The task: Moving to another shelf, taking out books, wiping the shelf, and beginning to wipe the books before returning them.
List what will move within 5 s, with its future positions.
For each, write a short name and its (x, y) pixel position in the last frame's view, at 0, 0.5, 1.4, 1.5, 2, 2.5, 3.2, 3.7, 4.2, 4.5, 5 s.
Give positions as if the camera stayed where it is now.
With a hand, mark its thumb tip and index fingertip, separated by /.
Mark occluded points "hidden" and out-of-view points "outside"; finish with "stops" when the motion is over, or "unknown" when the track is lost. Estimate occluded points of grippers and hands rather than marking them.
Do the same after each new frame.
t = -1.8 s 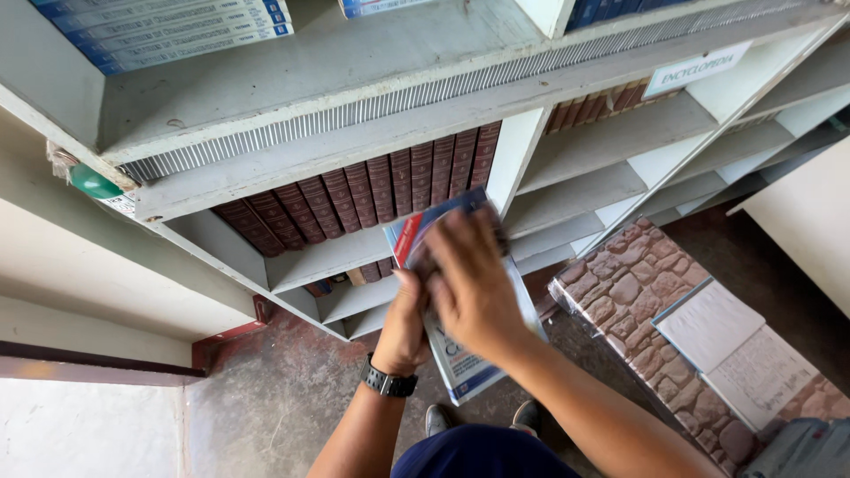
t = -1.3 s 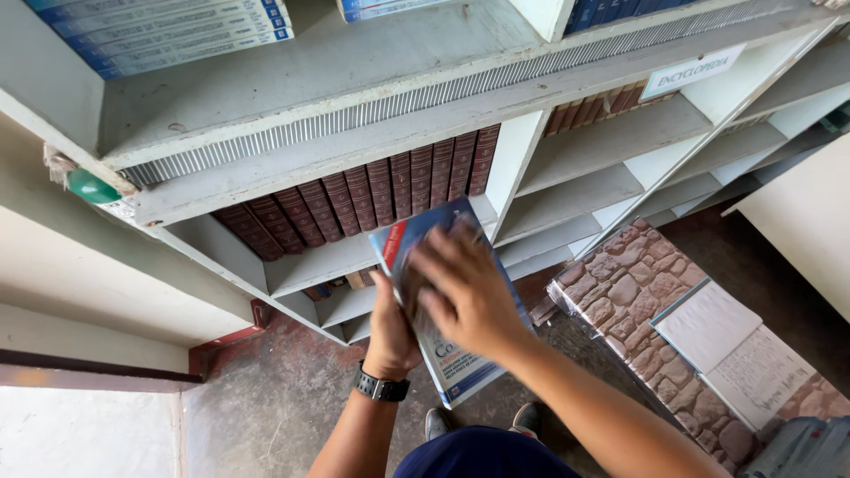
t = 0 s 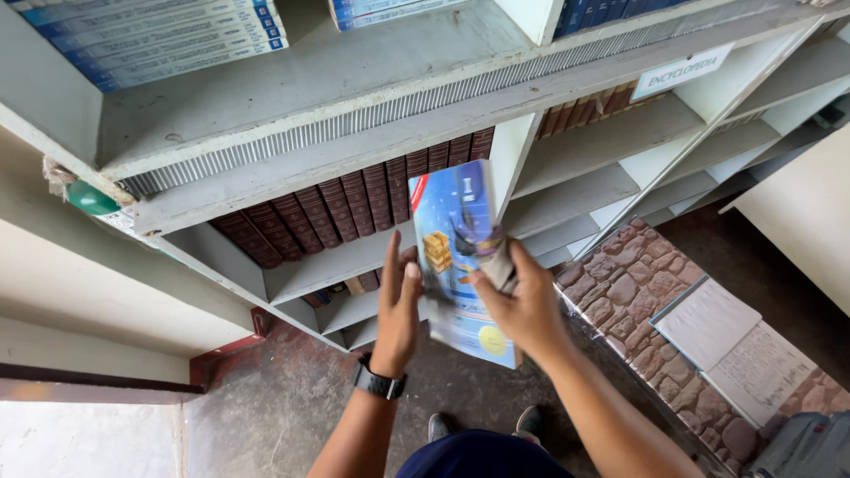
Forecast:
blue Ventures in Communication textbook: (461, 263) (439, 316) (444, 308) (430, 291) (396, 304) (406, 274) (362, 200) (315, 39) outside outside outside
purple-gray patterned cleaning cloth: (497, 263) (428, 219) (453, 241) (426, 290) (517, 287) (484, 297) (470, 296) (461, 171) (452, 75) (448, 30) outside
left hand: (416, 265)/(397, 239) (384, 323)/(424, 274) (395, 285)/(437, 260) (398, 282)/(441, 257) (385, 284)/(443, 263) (345, 256)/(405, 228) (393, 261)/(388, 273) (415, 127)/(338, 108) outside outside outside
right hand: (471, 288)/(483, 267) (428, 232)/(428, 193) (421, 268)/(405, 232) (387, 342)/(369, 299) (524, 282)/(522, 271) (460, 347)/(476, 325) (450, 244)/(429, 250) (445, 187)/(434, 102) outside outside outside

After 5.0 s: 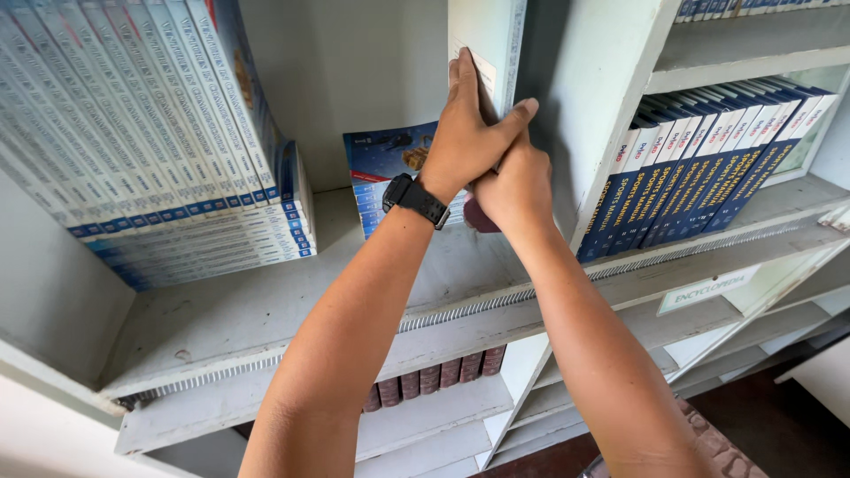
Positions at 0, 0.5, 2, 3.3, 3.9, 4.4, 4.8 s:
blue Ventures in Communication textbook: (483, 60) (512, 43) (517, 41) (516, 31) (515, 41) (512, 48) (511, 47)
purple-gray patterned cleaning cloth: (478, 212) (493, 180) (489, 208) (494, 263) (492, 221) (493, 227) (488, 227)
left hand: (534, 108)/(462, 55) (534, 91)/(505, 46) (502, 70)/(492, 88) (528, 55)/(488, 21) (462, 38)/(477, 58) (475, 142)/(473, 117) (488, 131)/(477, 109)
right hand: (480, 164)/(499, 106) (508, 158)/(539, 109) (490, 216)/(512, 155) (484, 245)/(502, 202) (491, 212)/(519, 152) (490, 211)/(521, 161) (484, 211)/(514, 162)

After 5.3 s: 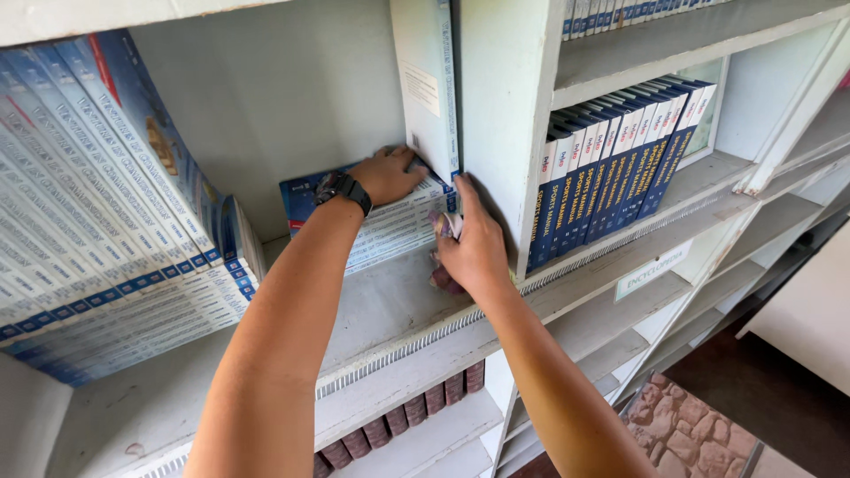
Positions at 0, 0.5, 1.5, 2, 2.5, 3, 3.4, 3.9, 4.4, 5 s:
blue Ventures in Communication textbook: (426, 77) (426, 74) (421, 80) (421, 80) (421, 80) (421, 80) (421, 80) (420, 69) (422, 74) (494, 112)
purple-gray patterned cleaning cloth: (445, 248) (442, 246) (444, 260) (440, 260) (438, 261) (454, 267) (460, 319) (447, 317) (450, 312) (543, 369)
left hand: (437, 170)/(421, 154) (448, 193)/(427, 162) (396, 169)/(383, 153) (323, 160)/(302, 171) (302, 176)/(291, 185) (365, 132)/(383, 158) (416, 57)/(381, 10) (425, 73)/(413, 50) (423, 86)/(408, 58) (549, 370)/(546, 375)
right hand: (440, 235)/(459, 183) (437, 236)/(451, 177) (442, 255)/(443, 233) (439, 258)/(439, 238) (436, 259)/(435, 238) (461, 258)/(452, 243) (468, 317)/(460, 293) (453, 311)/(445, 290) (455, 305)/(446, 285) (551, 379)/(533, 341)

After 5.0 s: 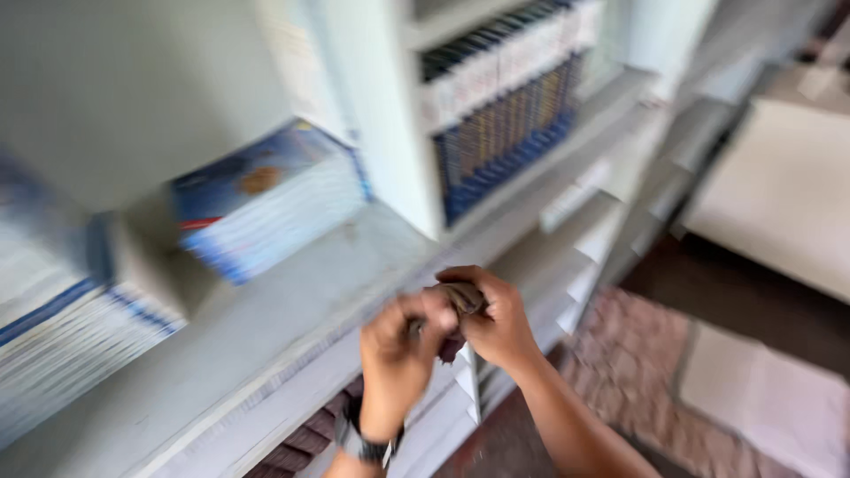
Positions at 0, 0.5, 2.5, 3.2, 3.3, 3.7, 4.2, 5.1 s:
purple-gray patterned cleaning cloth: (452, 315) outside outside outside outside outside outside outside
left hand: (450, 318)/(447, 324) outside/(570, 475) outside outside outside outside outside outside
right hand: (467, 318)/(441, 289) (702, 455)/(683, 461) outside outside outside outside outside outside

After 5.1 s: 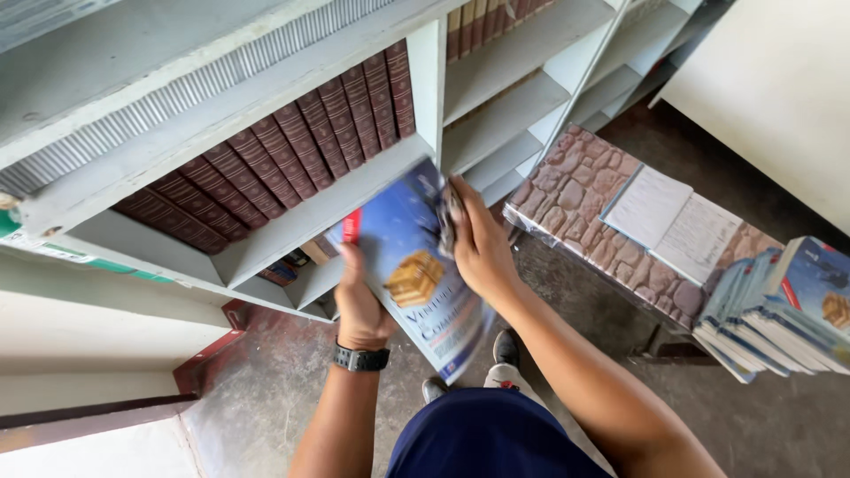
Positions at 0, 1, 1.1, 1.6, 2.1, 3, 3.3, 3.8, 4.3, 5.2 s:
blue Ventures in Communication textbook: (412, 270) (404, 280) (413, 272) (380, 239) (330, 254) (349, 266) (377, 276) (394, 282) (375, 276) (399, 281)
purple-gray patterned cleaning cloth: (449, 215) (455, 206) (458, 189) (429, 235) (317, 305) (385, 392) (370, 288) (362, 230) (355, 265) (461, 239)
left hand: (340, 239)/(396, 219) (317, 245)/(350, 210) (324, 238)/(369, 218) (333, 229)/(313, 220) (323, 265)/(338, 257) (323, 317)/(341, 303) (313, 335)/(334, 318) (312, 347)/(336, 328) (330, 345)/(355, 326) (380, 278)/(406, 261)
right hand: (455, 223)/(449, 187) (476, 219)/(468, 205) (462, 231)/(451, 211) (426, 271)/(420, 262) (347, 354)/(325, 294) (370, 348)/(377, 351) (369, 229)/(371, 220) (335, 238)/(328, 197) (316, 289)/(303, 246) (422, 207)/(429, 222)

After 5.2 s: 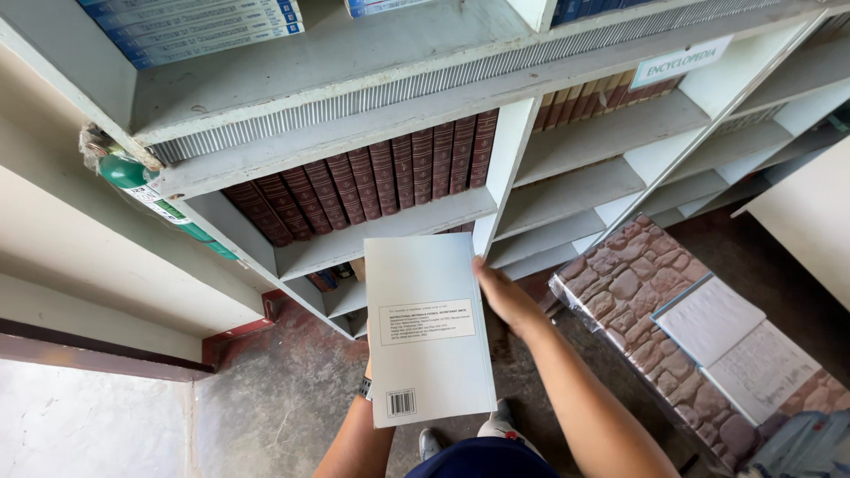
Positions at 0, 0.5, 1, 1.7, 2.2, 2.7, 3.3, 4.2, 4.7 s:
blue Ventures in Communication textbook: (428, 327) (465, 307) (448, 282) outside outside outside outside outside outside
purple-gray patterned cleaning cloth: (497, 308) (553, 310) (459, 187) outside outside (371, 24) (372, 25) (369, 31) (369, 34)
left hand: (411, 318)/(440, 310) (449, 289)/(449, 293) (423, 261)/(438, 243) (330, 19)/(320, 9) (364, 9)/(340, 0) (382, 39)/(376, 40) (384, 40)/(377, 38) (382, 46)/(374, 62) (381, 45)/(373, 62)
right hand: (469, 266)/(472, 280) (481, 257)/(468, 244) (454, 227)/(451, 216) (418, 90)/(425, 61) outside outside outside outside outside

